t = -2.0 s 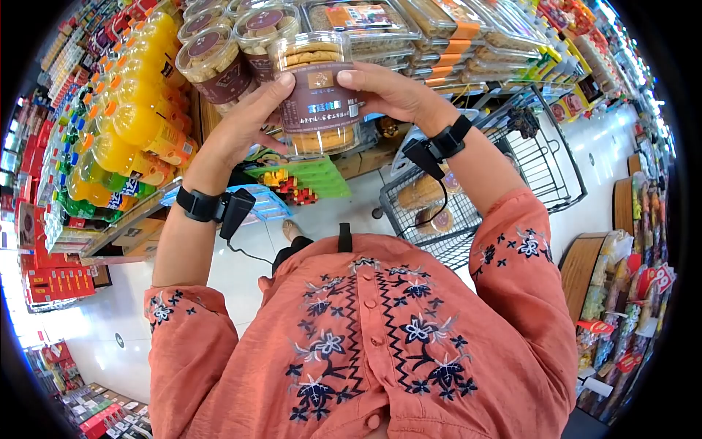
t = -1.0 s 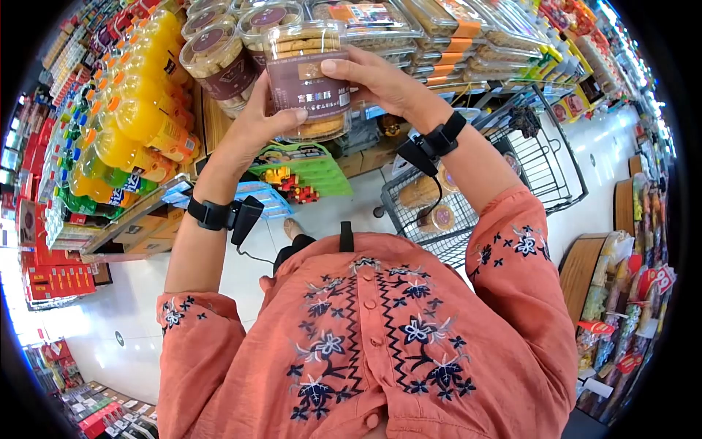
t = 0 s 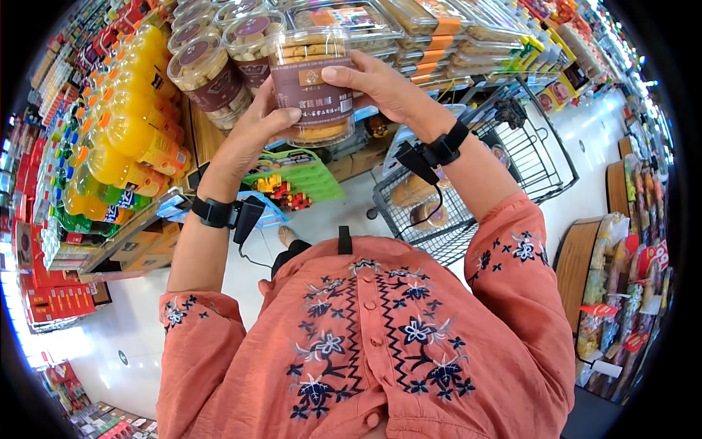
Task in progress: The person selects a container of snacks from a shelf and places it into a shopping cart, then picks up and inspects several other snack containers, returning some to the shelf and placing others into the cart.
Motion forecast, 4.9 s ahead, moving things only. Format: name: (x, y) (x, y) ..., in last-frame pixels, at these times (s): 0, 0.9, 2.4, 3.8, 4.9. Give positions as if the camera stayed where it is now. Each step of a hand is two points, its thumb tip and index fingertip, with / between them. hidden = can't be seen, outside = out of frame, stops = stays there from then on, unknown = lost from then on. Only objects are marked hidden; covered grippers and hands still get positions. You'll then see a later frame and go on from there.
clear cookie jar with maroon label: (311, 87) (321, 86) (311, 101) (300, 107) (195, 148)
left hand: (296, 107)/(290, 75) (278, 106)/(283, 81) (290, 105)/(287, 95) (275, 112)/(273, 104) (189, 166)/(194, 145)
right hand: (327, 71)/(319, 62) (350, 63)/(323, 65) (337, 79)/(310, 76) (325, 84)/(302, 85) (194, 151)/(204, 122)

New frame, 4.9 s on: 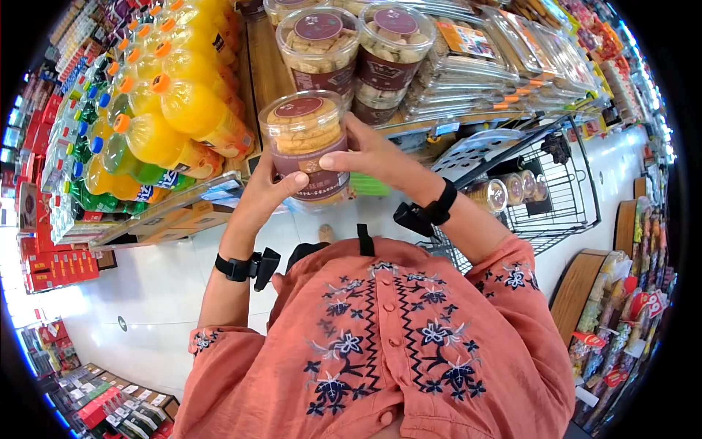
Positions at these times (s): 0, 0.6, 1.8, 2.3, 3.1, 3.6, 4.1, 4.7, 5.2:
clear cookie jar with maroon label: (308, 148) (274, 129) (269, 139) (268, 138) (267, 131) (269, 122) (269, 112) stops
left hand: (306, 173)/(292, 137) (283, 163)/(267, 129) (258, 141)/(256, 123) (260, 140)/(256, 123) (265, 153)/(247, 125) (270, 152)/(257, 129) (274, 148)/(251, 123) (277, 151)/(253, 124) (280, 152)/(256, 127)
right hand: (324, 160)/(317, 115) (285, 160)/(292, 102) (272, 143)/(287, 114) (275, 148)/(291, 118) (272, 157)/(290, 112) (280, 153)/(299, 108) (285, 148)/(298, 123) (287, 153)/(302, 114) (287, 150)/(302, 115)

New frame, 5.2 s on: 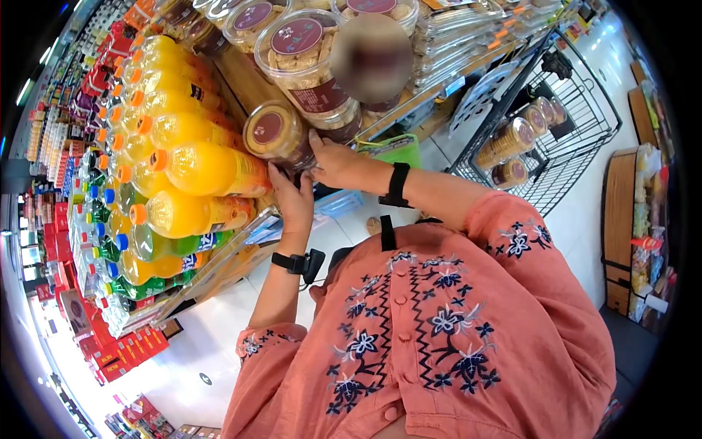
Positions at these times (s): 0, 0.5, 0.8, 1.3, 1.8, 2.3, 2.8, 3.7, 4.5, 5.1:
clear cookie jar with maroon label: (516, 137) (516, 137) (516, 137) (516, 137) (515, 135) (520, 138) (556, 128) (540, 81) (527, 86) (527, 84)
left hand: (306, 174)/(272, 159) (299, 180)/(286, 169) (344, 180)/(342, 174) (440, 147)/(433, 145) (462, 147)/(452, 143) (470, 150)/(459, 147) (525, 100)/(523, 122) (523, 68)/(539, 81) (500, 67)/(524, 86) (509, 72)/(528, 80)
right hand: (313, 170)/(313, 129) (343, 161)/(339, 151) (397, 155)/(395, 146) (537, 134)/(544, 125) (514, 138)/(535, 124) (523, 143)/(540, 128) (586, 135)/(582, 106) (597, 80)/(565, 44) (581, 68)/(547, 36) (584, 72)/(548, 33)

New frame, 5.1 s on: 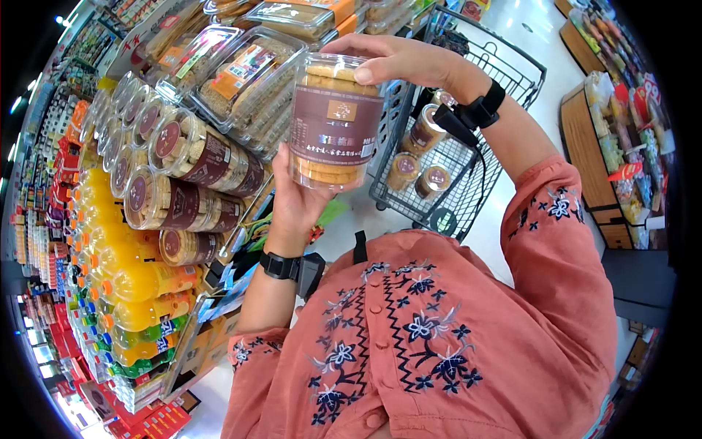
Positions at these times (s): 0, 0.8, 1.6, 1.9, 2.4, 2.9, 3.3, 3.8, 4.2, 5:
clear cookie jar with maroon label: (335, 123) (329, 130) (308, 199) (297, 228) (293, 245) (294, 253) (287, 256) (281, 263) (277, 266) (242, 270)
left hand: (279, 141)/(325, 122) (273, 151)/(313, 132) (267, 221)/(298, 195) (260, 253)/(288, 221) (257, 269)/(282, 237) (256, 278)/(279, 242) (255, 280)/(275, 248) (252, 282)/(272, 250) (251, 284)/(271, 253) (226, 290)/(240, 261)
right hand: (353, 80)/(324, 53) (336, 84)/(310, 62) (305, 171)/(282, 136) (285, 208)/(263, 167) (277, 236)/(251, 191) (277, 246)/(250, 196) (270, 255)/(242, 204) (261, 273)/(235, 218) (261, 276)/(229, 225) (240, 296)/(184, 252)

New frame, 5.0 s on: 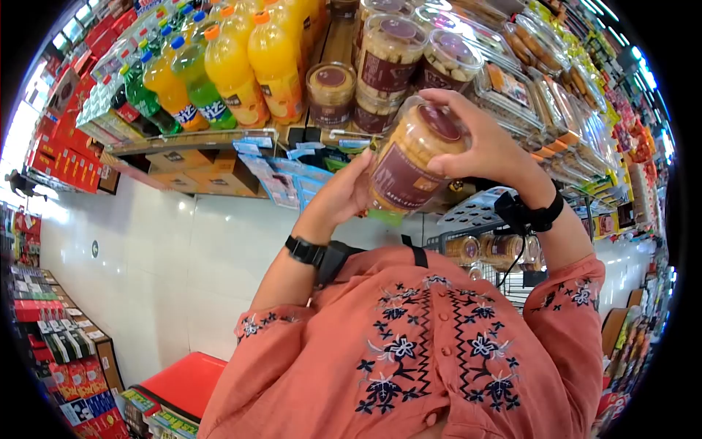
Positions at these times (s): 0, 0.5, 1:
clear cookie jar with maroon label: (417, 156) (345, 55) (322, 37)
left hand: (366, 148)/(395, 151) (287, 88)/(311, 81) (282, 73)/(299, 73)
right hand: (433, 164)/(425, 94) (348, 47)/outside (306, 23)/outside

